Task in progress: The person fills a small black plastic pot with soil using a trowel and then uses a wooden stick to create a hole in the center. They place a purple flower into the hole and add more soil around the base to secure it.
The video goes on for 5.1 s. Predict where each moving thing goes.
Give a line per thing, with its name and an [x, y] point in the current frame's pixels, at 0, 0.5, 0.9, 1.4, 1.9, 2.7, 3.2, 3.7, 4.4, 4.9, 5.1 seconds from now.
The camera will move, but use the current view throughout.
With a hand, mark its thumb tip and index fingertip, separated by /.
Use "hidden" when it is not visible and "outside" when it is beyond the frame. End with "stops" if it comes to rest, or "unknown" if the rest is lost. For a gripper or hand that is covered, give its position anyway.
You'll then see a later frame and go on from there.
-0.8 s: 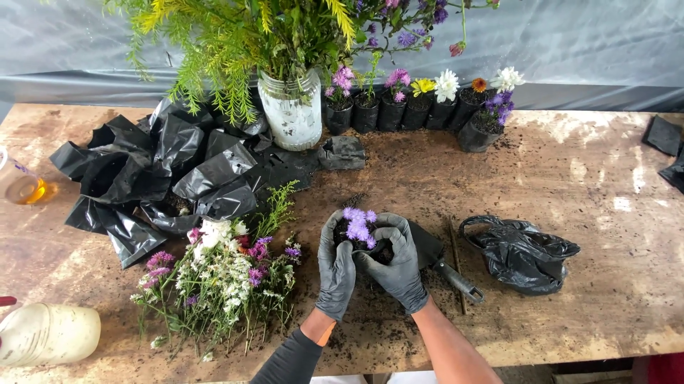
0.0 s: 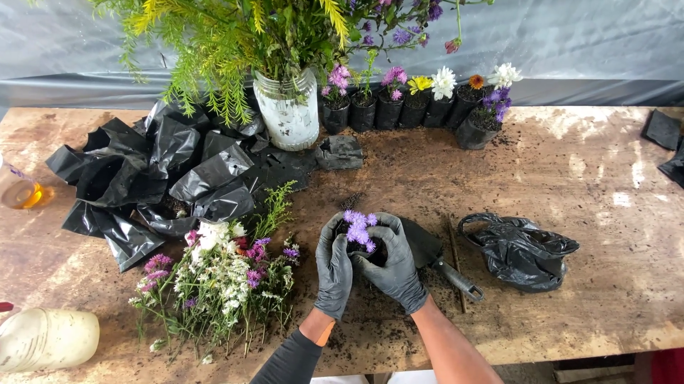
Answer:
black garden trowel: [436, 259] [436, 259] [436, 259] [436, 259] [436, 259] [436, 259] [430, 255] [438, 245] [440, 260] [426, 272] [436, 252]
left hand: [341, 231]/[341, 211] [355, 238]/[340, 209] [338, 235]/[342, 209] [351, 221]/[349, 214] [358, 219]/[355, 214] [349, 234]/[347, 211] [354, 242]/[350, 209] [351, 238]/[348, 208] [360, 244]/[349, 210] [344, 233]/[350, 216] [349, 238]/[353, 214]
right hand: [351, 253]/[367, 234] [357, 250]/[368, 235] [355, 257]/[376, 208] [350, 268]/[359, 216] [347, 272]/[353, 221] [359, 269]/[372, 215] [436, 277]/[436, 246] [462, 255]/[452, 239] [467, 267]/[445, 255] [450, 279]/[428, 264] [463, 260]/[446, 246]

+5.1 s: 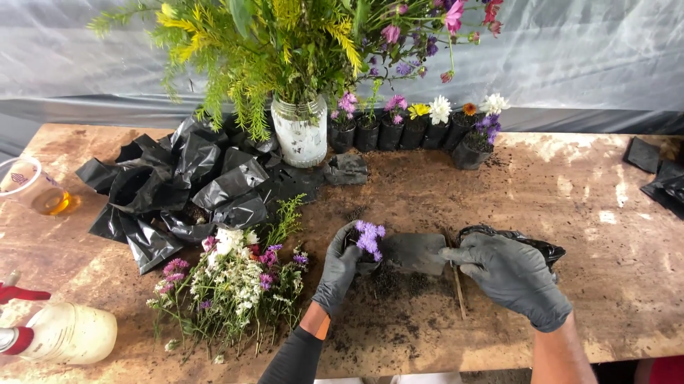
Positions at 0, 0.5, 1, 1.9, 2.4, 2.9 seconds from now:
black garden trowel: [436, 254] [432, 246] [438, 237] [413, 252] stops
left hand: [356, 243]/[359, 223] [362, 248]/[359, 222] [352, 237]/[357, 222] [350, 236]/[353, 222] [344, 244]/[346, 231] [351, 274]/[347, 228]
right hand: [461, 263]/[445, 250] [443, 257]/[449, 252] [456, 256]/[443, 236] [407, 265]/[419, 239] [357, 275]/[376, 228] [353, 273]/[371, 232]

